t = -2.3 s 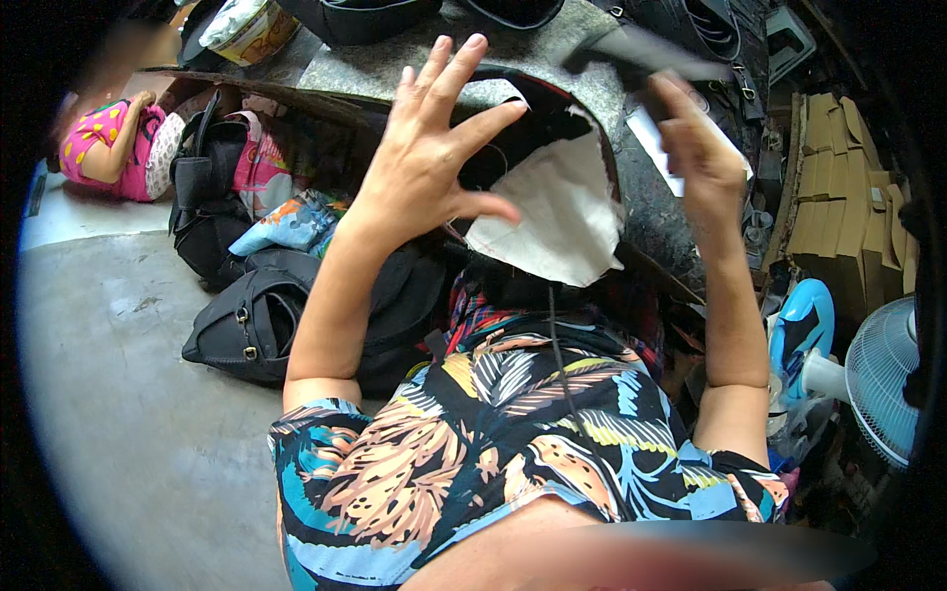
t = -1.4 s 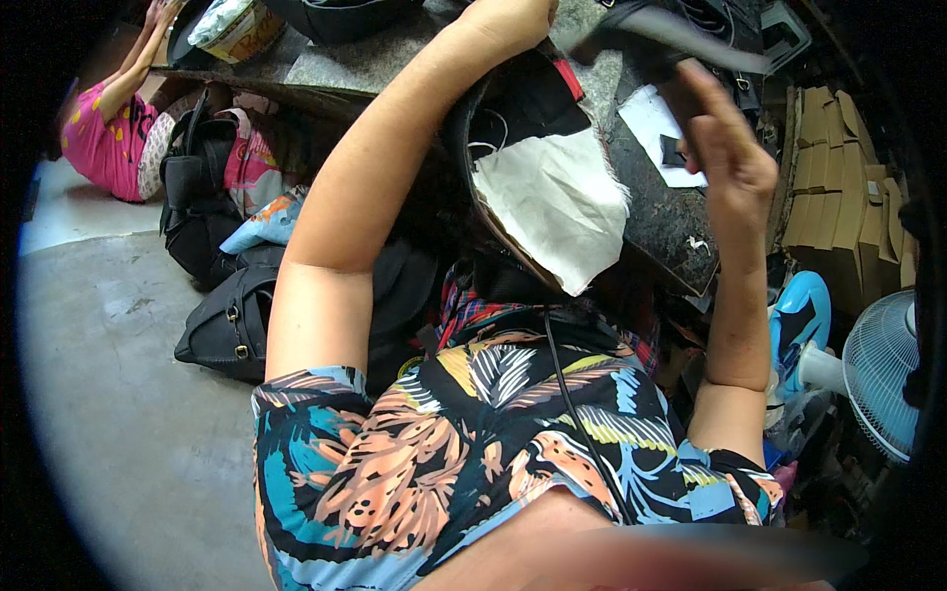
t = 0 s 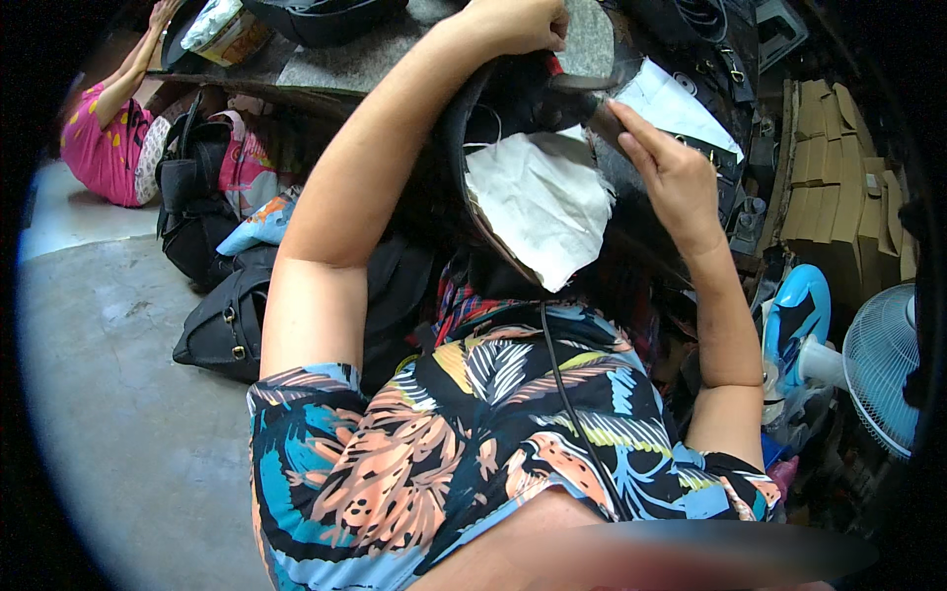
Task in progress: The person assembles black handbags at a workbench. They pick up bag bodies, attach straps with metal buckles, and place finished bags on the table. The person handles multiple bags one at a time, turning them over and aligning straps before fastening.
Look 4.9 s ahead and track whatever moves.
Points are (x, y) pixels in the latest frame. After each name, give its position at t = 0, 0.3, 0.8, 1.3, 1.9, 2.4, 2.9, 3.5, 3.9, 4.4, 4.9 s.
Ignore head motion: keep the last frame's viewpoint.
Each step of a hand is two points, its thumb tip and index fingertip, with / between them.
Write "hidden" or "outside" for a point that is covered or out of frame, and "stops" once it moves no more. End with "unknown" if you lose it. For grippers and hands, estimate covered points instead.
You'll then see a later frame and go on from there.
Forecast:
hammer with wooden handle: (589, 112) (657, 97) (653, 81) (588, 115) (603, 94) (626, 111) (586, 89) (629, 62) (575, 67) (587, 99) (606, 95)
black leather upper with gold buckle and white lining: (530, 160) (506, 121) (512, 58) (508, 43) (510, 40) (564, 61) (564, 56) (556, 59) (556, 49) stops
left hand: (542, 40)/(543, 34) (503, 0)/outside outside (501, 128)/(492, 125) (519, 92)/(516, 80) (476, 40)/outside (475, 42)/outside (487, 33)/outside stops
right hand: (620, 139)/(611, 106) (682, 138)/(677, 97) (687, 131)/(685, 87) (630, 134)/(621, 102) (642, 121)/(635, 93) (660, 134)/(655, 102) (630, 118)/(619, 80) (640, 110)/(639, 64) (605, 104)/(598, 66) (615, 118)/(608, 86) (640, 116)/(635, 83)

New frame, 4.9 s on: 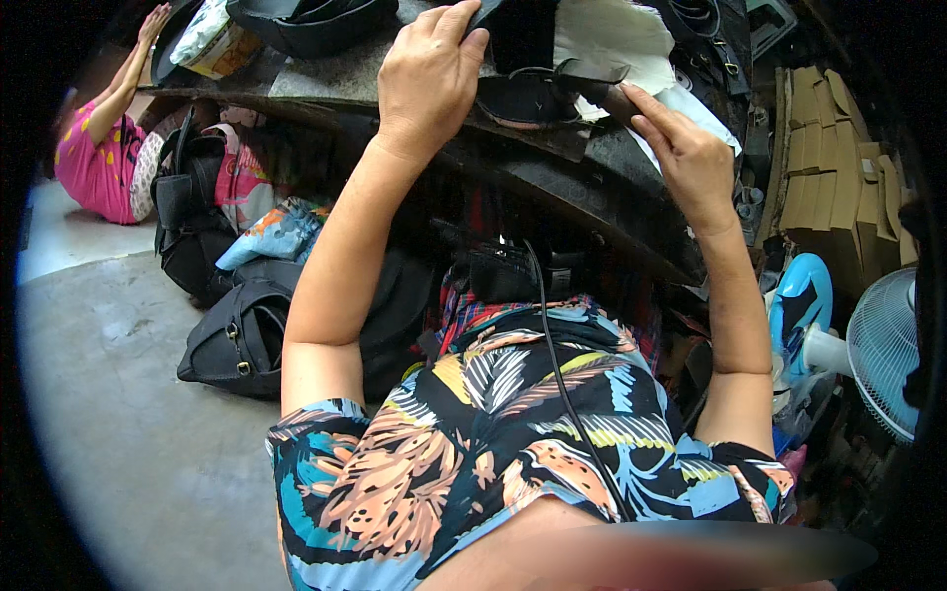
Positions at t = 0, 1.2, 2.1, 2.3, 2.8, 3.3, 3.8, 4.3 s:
hammer with wooden handle: (604, 95) (656, 183) hidden hidden (665, 201) stops
black leather upper with gold buckle and white lining: (556, 50) (545, 36) (552, 148) (550, 152) (563, 172) (543, 116) (285, 261) (256, 328)
left hand: (477, 29)/outside (528, 99)/(552, 80) (466, 113)/(482, 100) (455, 118)/(480, 95) (462, 138)/(506, 117) (430, 94)/(459, 54) (244, 198)/(239, 169) (222, 373)/(228, 380)
right hand: (638, 114)/(632, 81) (682, 215)/(689, 186) (654, 124)/(635, 63) (668, 124)/(633, 67) (653, 145)/(616, 99) (632, 109)/(606, 60) (560, 61)/(551, 12) (566, 71)/(548, 27)

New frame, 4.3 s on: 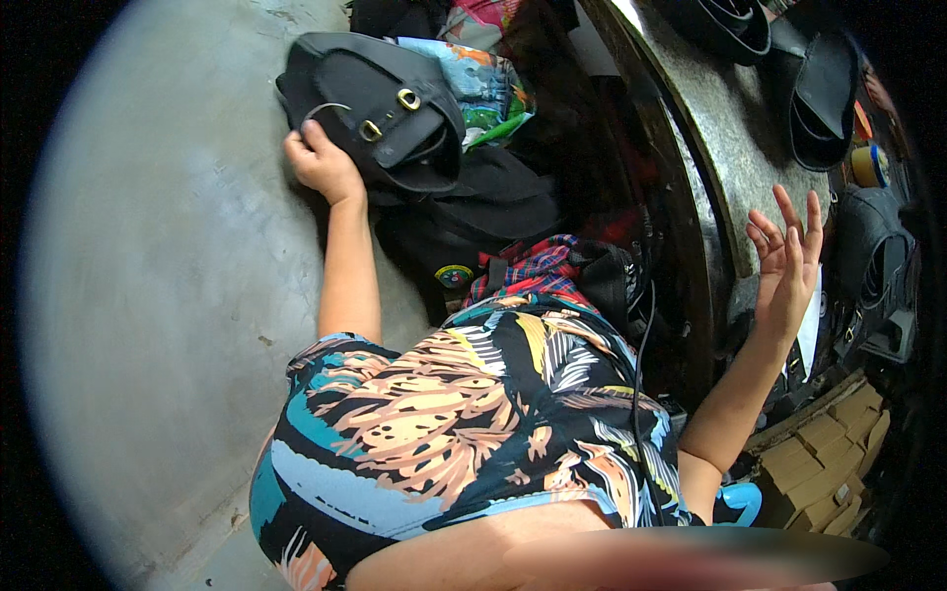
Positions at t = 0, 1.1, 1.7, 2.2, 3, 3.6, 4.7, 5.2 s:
black leather upper with gold buckle and white lining: (377, 115) (388, 122) (401, 127) (408, 98) stops
black strap with metal buckle: (789, 351) (789, 351) (789, 345) (779, 337) (795, 324) (816, 317) (814, 213) (814, 213)
black strap with metal buckle: hidden hidden (845, 213) (845, 213) (845, 213) (845, 213) hidden (848, 177)
left hand: (310, 118)/(305, 129) (351, 85)/(355, 67) (406, 53)/(371, 40) (731, 207)/(756, 201) (750, 223)/(772, 207) (753, 226)/(785, 202) (757, 227)/(767, 208) (761, 225)/(770, 208)
right hand: (792, 230)/(806, 193) (788, 230)/(793, 190) (799, 375)/(809, 361) (784, 354)/(805, 339) (803, 337)/(805, 329) (823, 319)/(829, 298) (826, 190)/(830, 172) (842, 183)/(850, 179)

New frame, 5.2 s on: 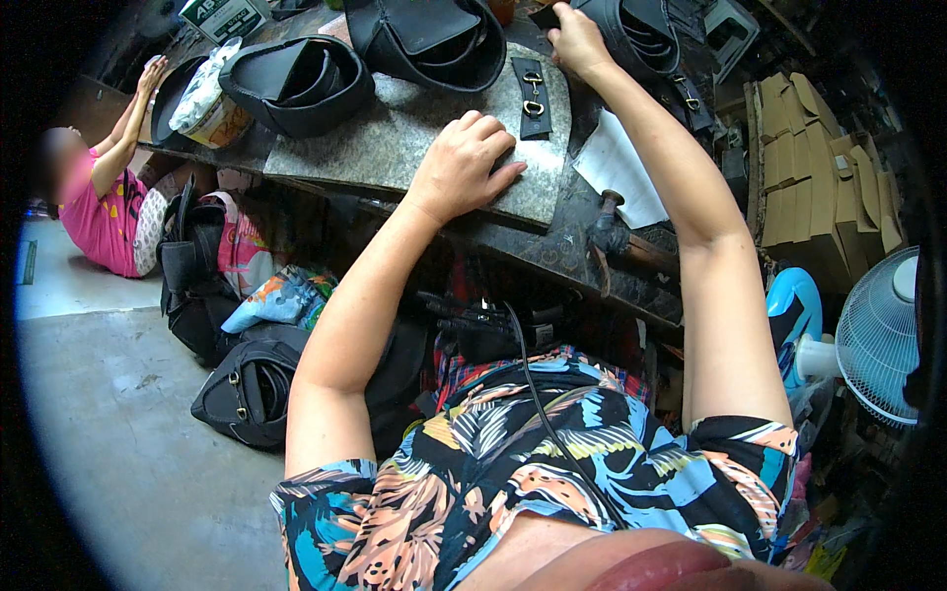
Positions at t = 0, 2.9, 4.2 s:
black strap with metal buckle: (546, 18) (635, 175) (640, 151)
right hand: (545, 31)/(547, 18) (635, 181)/(648, 159) (640, 170)/(629, 140)

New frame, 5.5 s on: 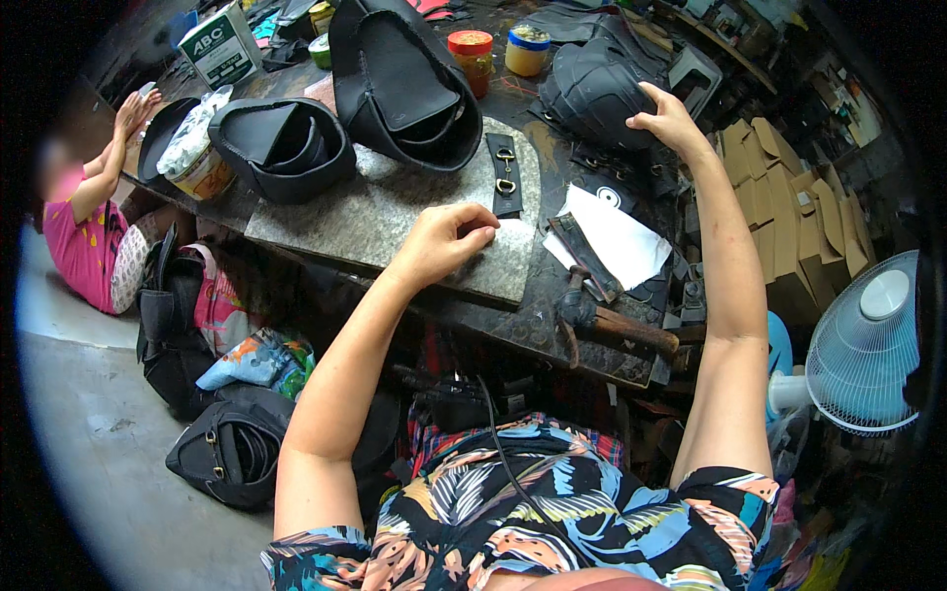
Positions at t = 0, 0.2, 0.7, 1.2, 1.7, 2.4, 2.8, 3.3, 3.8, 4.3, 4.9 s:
stack of nested black leather uppers: (599, 92) (602, 93) (595, 90) (581, 85) (581, 85) (581, 85) (581, 85) (581, 85) (581, 85) (603, 81) (638, 106)
large stack of nested black leather uppers: (405, 89) (405, 89) (405, 89) (405, 89) (394, 76) (428, 57) (454, 47) (403, 75) (402, 86) stops
right hand: (628, 119)/(637, 80) (640, 113)/(650, 79) (623, 130)/(630, 95) (544, 124)/(537, 92) (398, 170)/(388, 137) (497, 93)/(490, 66) (521, 67)/(509, 48) (420, 146)/(409, 96) (579, 120)/(601, 94) (606, 122)/(622, 93) (676, 122)/(678, 104)

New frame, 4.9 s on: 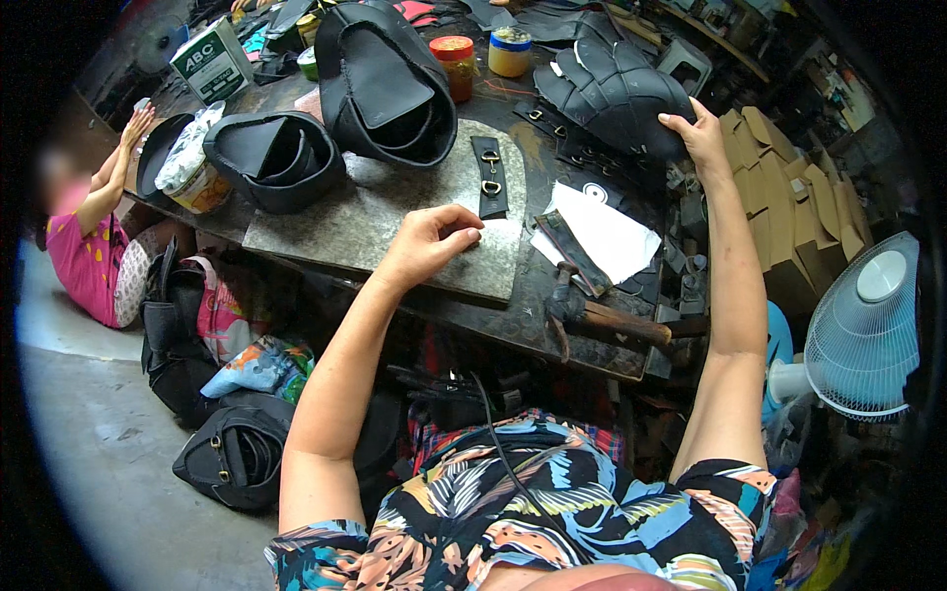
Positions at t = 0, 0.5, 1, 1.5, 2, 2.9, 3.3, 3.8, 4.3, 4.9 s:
stack of nested black leather uppers: (618, 100) (609, 115) (585, 102) (585, 127) (585, 127) (585, 127) (585, 127) (585, 127) (585, 127) hidden
left hand: (475, 234)/(478, 228) (474, 233)/(476, 227) (478, 232)/(481, 224) (405, 222)/(404, 214) (421, 224)/(417, 213) (424, 230)/(417, 219) (423, 221)/(415, 214) (372, 200)/(378, 195) (387, 210)/(391, 208) (384, 205)/(386, 199)
right hand: (661, 114)/(663, 97) (666, 133)/(666, 116) (648, 133)/(653, 101) (642, 186)/(650, 159) (610, 297)/(617, 273) (597, 311)/(601, 295) (600, 307)/(601, 291) (601, 307)/(601, 295) (601, 311)/(602, 299) (593, 309)/(593, 292)

